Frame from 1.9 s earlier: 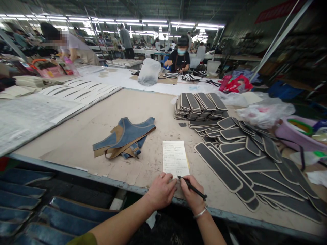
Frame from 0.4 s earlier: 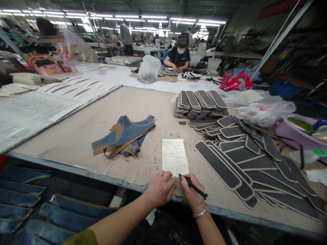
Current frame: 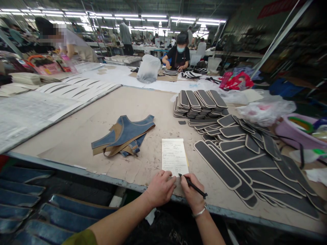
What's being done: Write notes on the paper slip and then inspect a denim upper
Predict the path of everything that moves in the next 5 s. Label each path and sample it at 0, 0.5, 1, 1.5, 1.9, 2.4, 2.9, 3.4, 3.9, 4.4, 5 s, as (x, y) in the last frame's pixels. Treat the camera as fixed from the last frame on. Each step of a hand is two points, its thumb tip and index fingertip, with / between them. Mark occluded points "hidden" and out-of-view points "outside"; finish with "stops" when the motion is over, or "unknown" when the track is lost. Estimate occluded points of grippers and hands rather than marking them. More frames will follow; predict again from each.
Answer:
black pen: (193, 186) (193, 186) (194, 187) (193, 186) (194, 186) (195, 186) (195, 186) (195, 186) (196, 186) (200, 186) (198, 185)

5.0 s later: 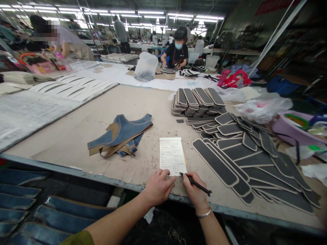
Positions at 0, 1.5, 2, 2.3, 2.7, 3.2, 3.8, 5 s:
white paper slip pad: (172, 156) (172, 156) (172, 156) (172, 156) (172, 157) (174, 158) (214, 189) (260, 202)
black pen: (196, 184) (196, 184) (197, 185) (204, 183) (204, 186) (209, 191) (269, 237) hidden
left hand: (173, 185)/(177, 179) (173, 185)/(177, 179) (174, 186)/(177, 179) (173, 186)/(176, 179) (162, 160)/(163, 154) (165, 142)/(164, 141) (206, 166)/(200, 160) (251, 184)/(251, 189)
right hand: (184, 176)/(185, 176) (185, 175)/(186, 176) (185, 176)/(186, 178) (196, 173)/(195, 170) (197, 175)/(196, 169) (200, 183)/(201, 176) (255, 218)/(236, 198) (298, 229)/(276, 204)

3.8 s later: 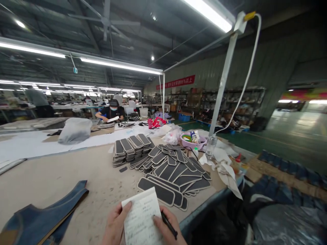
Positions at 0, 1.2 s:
white paper slip pad: (143, 220) (178, 203)
left hand: (132, 204)/(133, 202) (167, 195)/(171, 198)
right hand: (158, 219)/(154, 214) (190, 206)/(185, 198)

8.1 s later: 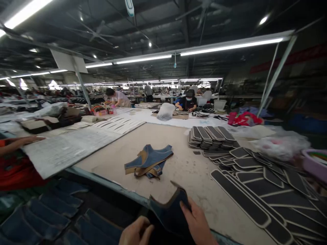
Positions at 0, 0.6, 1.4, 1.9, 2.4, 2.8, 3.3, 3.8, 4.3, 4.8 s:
blue denim upper: (171, 211) (167, 227) (171, 236) (176, 233) (185, 220) (189, 217) (188, 219) (196, 231) (191, 232) (193, 229)
left hand: (154, 225)/(152, 228) (161, 214)/(162, 209) (171, 233)/(169, 232) (172, 229)/(172, 233) (179, 218)/(178, 223) (184, 220)/(185, 213) (189, 218)/(190, 219) (197, 234)/(196, 238) (191, 227)/(191, 229) (193, 232)/(191, 239)
right hand: (180, 200)/(175, 191) (171, 228)/(167, 213) (181, 239)/(179, 223) (184, 233)/(186, 217) (188, 220)/(194, 201) (194, 223)/(202, 204) (195, 233)/(194, 215) (203, 238)/(198, 236) (202, 227)/(202, 226) (196, 230)/(195, 243)

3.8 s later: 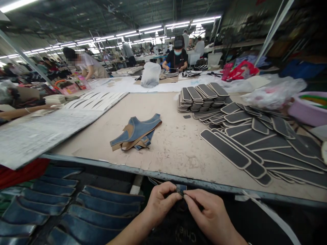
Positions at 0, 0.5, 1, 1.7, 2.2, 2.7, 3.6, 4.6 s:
blue denim upper: (181, 192) (177, 192) (179, 189) (180, 193) (182, 201) (188, 199) (187, 174) (186, 179)
left hand: (182, 195)/(181, 197) (176, 188)/(177, 190) (179, 192)/(177, 198) (181, 195)/(178, 203) (183, 196)/(178, 204) (187, 223)/(184, 215) (156, 161)/(185, 172) (187, 199)/(189, 200)
right hand: (187, 198)/(182, 197) (188, 187)/(188, 184) (182, 191)/(181, 199) (183, 197)/(183, 209) (186, 197)/(185, 216) (188, 196)/(187, 207) (202, 184)/(191, 186) (196, 196)/(197, 186)

